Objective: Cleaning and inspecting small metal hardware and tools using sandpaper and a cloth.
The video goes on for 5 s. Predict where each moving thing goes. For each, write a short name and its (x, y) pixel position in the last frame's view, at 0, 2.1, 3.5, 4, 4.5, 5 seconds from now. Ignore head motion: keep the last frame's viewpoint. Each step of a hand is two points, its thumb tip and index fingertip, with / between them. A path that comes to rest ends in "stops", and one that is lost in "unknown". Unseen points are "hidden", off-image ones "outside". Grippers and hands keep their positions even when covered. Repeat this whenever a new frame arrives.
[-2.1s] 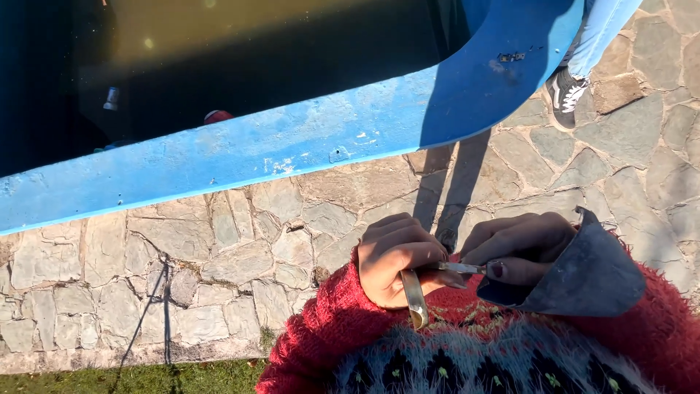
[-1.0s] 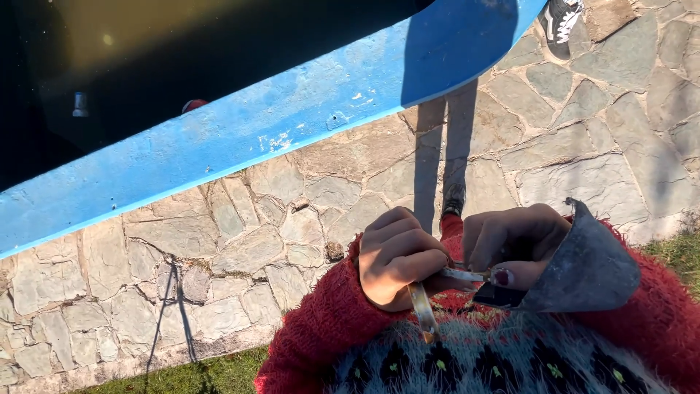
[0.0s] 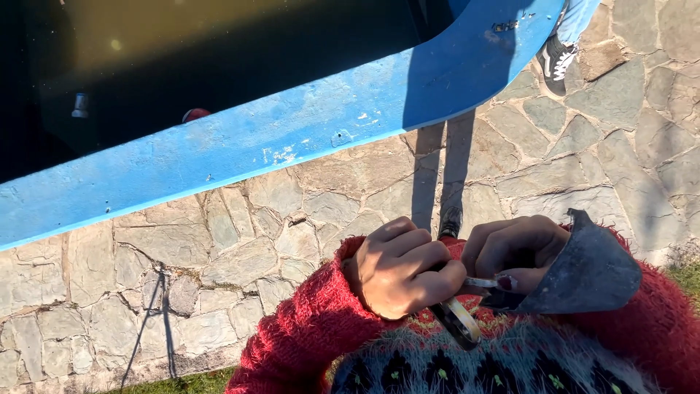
brass metal latch with ring handle: (453, 306) (416, 222) (493, 297) (478, 275) (469, 261) (466, 252)
dark gray sandpaper sheet: (585, 274) (530, 191) (663, 300) (625, 261) (609, 241) (613, 234)
left hand: (452, 281)/(458, 271) (416, 225)/(417, 209) (479, 334)/(487, 290) (470, 303)/(477, 265) (455, 283)/(458, 248) (455, 271)/(457, 245)
right hand: (505, 288)/(500, 290) (473, 208)/(446, 173) (552, 302)/(529, 292) (535, 268)/(513, 274) (521, 257)/(494, 261) (520, 250)/(507, 261)

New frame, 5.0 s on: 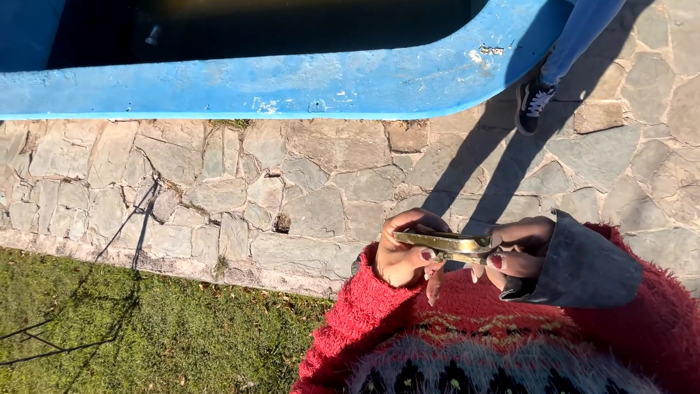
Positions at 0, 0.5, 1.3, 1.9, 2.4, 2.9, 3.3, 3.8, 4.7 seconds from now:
brass metal latch with ring handle: (446, 245) (450, 245) (461, 242) (458, 241) (462, 243) (461, 231) (464, 214) (458, 233) (462, 265)
dark gray sandpaper sheet: (585, 268) (578, 263) (564, 266) (557, 271) (552, 270) (551, 274) (595, 260) (536, 290) (573, 364)
left hand: (430, 253)/(440, 234) (440, 254)/(445, 231) (452, 254)/(451, 234) (446, 251)/(448, 238) (453, 255)/(452, 240) (425, 226)/(452, 241) (406, 205)/(457, 222) (439, 246)/(452, 237) (444, 232)/(487, 250)
right hand: (496, 260)/(483, 269) (490, 251)/(479, 259) (488, 261)/(488, 235) (482, 250)/(477, 253) (473, 255)/(463, 244) (480, 255)/(466, 233) (566, 192)/(523, 204) (486, 245)/(474, 236) (501, 298)/(522, 281)

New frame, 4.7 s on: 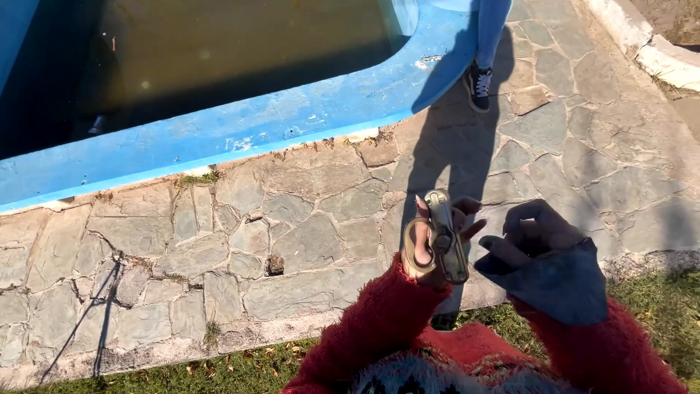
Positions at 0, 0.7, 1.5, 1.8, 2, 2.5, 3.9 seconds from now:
brass metal latch with ring handle: (440, 239) (459, 266) (456, 232) (450, 230) (448, 222) (444, 218) (448, 207)
dark gray sandpaper sheet: (558, 285) (559, 339) (551, 291) (551, 294) (550, 277) (544, 262) (557, 256)
left hand: (415, 214)/(455, 219) (429, 232)/(479, 228) (421, 205)/(468, 196) (419, 199)/(463, 189) (417, 185)/(465, 189) (414, 175)/(448, 169) (420, 168)/(456, 157)
right hand: (481, 252)/(492, 233) (491, 296)/(475, 290) (485, 257)/(473, 254) (479, 253)/(475, 253) (478, 245)/(472, 244) (476, 242)/(466, 235) (483, 232)/(478, 227)

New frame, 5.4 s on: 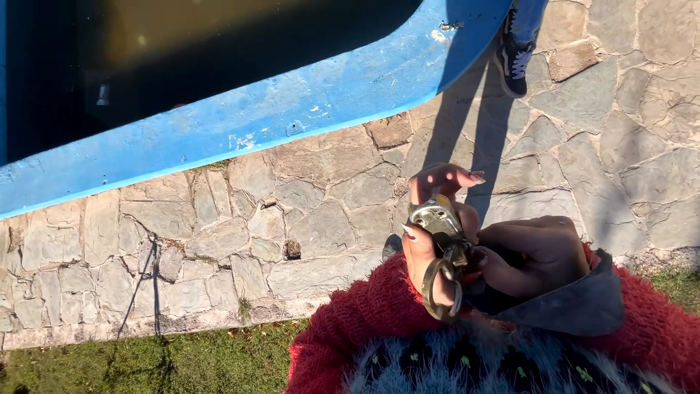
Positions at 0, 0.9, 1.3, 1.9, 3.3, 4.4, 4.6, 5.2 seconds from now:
brass metal latch with ring handle: (446, 247) (457, 254) (459, 246) (460, 250) (428, 231) (435, 223) stops
dark gray sandpaper sheet: (577, 304) (582, 312) (580, 310) (584, 312) (559, 303) (560, 301) (564, 298) (557, 299)
left hand: (408, 236)/(462, 174) (428, 239)/(472, 190) (423, 221)/(465, 177) (435, 226)/(485, 208) (379, 213)/(440, 211) (388, 200)/(446, 211) (383, 201)/(445, 208) (384, 207)/(443, 213)
right hand: (480, 257)/(482, 256) (487, 261)/(491, 263) (487, 257)/(490, 255) (491, 250)/(484, 255) (472, 260)/(462, 253) (469, 247)/(454, 238) stops

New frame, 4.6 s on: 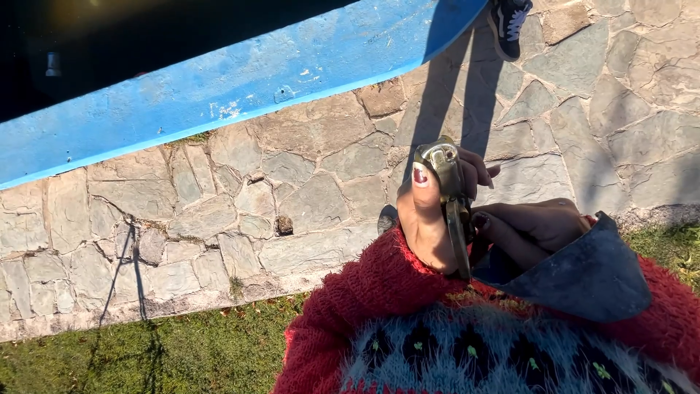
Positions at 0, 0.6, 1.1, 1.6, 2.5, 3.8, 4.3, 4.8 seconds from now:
brass metal latch with ring handle: (453, 204) (448, 203) (440, 206) (438, 208) (437, 204) (436, 215) (439, 223) (435, 231)
dark gray sandpaper sheet: (588, 279) (582, 280) (595, 278) (579, 280) (585, 271) (576, 269) (578, 270) (562, 259)
left hand: (407, 178)/(467, 186) (408, 186)/(465, 191) (400, 189)/(455, 181) (396, 192)/(451, 182) (389, 182)/(454, 179) (386, 195)/(455, 198) (428, 215)/(464, 202) (412, 239)/(451, 191)
right hand: (486, 226)/(470, 219) (486, 232)/(469, 220) (489, 233)/(465, 211) (486, 235)/(466, 211) (492, 237)/(468, 223) (489, 237)/(467, 236) (488, 245)/(474, 243) (478, 234)/(459, 219)

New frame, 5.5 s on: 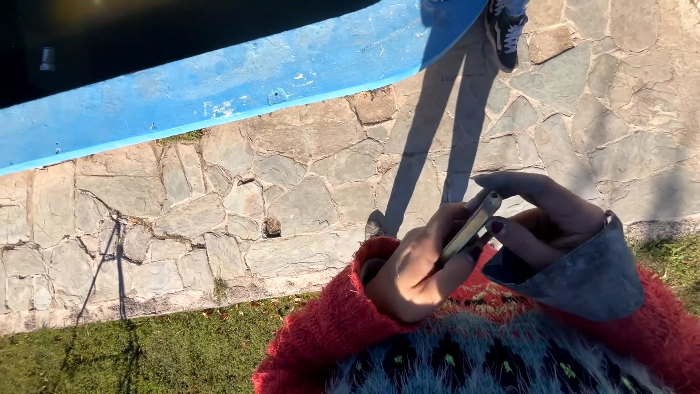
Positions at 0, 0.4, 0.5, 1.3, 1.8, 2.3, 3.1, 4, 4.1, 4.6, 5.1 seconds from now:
brass metal latch with ring handle: (468, 230) (473, 219) (472, 218) (478, 219) (481, 216) (482, 216) (489, 218) (495, 223) (502, 225) (538, 189) (631, 171)
dark gray sandpaper sheet: (585, 279) (580, 279) (584, 279) (593, 270) (588, 266) (590, 268) (597, 261) (620, 260) (620, 252) (594, 294) (685, 294)
left hand: (466, 255)/(473, 222) (478, 244)/(488, 201) (480, 242)/(488, 206) (485, 244)/(497, 219) (486, 239)/(496, 225) (491, 239)/(499, 228) (495, 235)/(506, 229) (493, 181)/(529, 214) (506, 183)/(539, 209) (549, 154)/(581, 164) (624, 215)/(651, 137)
right hand: (499, 231)/(487, 187) (496, 231)/(484, 197) (497, 229)/(485, 197) (504, 225)/(493, 192) (504, 222)/(493, 193) (502, 220)/(493, 196) (513, 208)/(498, 193) (584, 181)/(587, 164) (583, 184)/(590, 165) (552, 226)/(540, 214) (644, 216)/(621, 210)

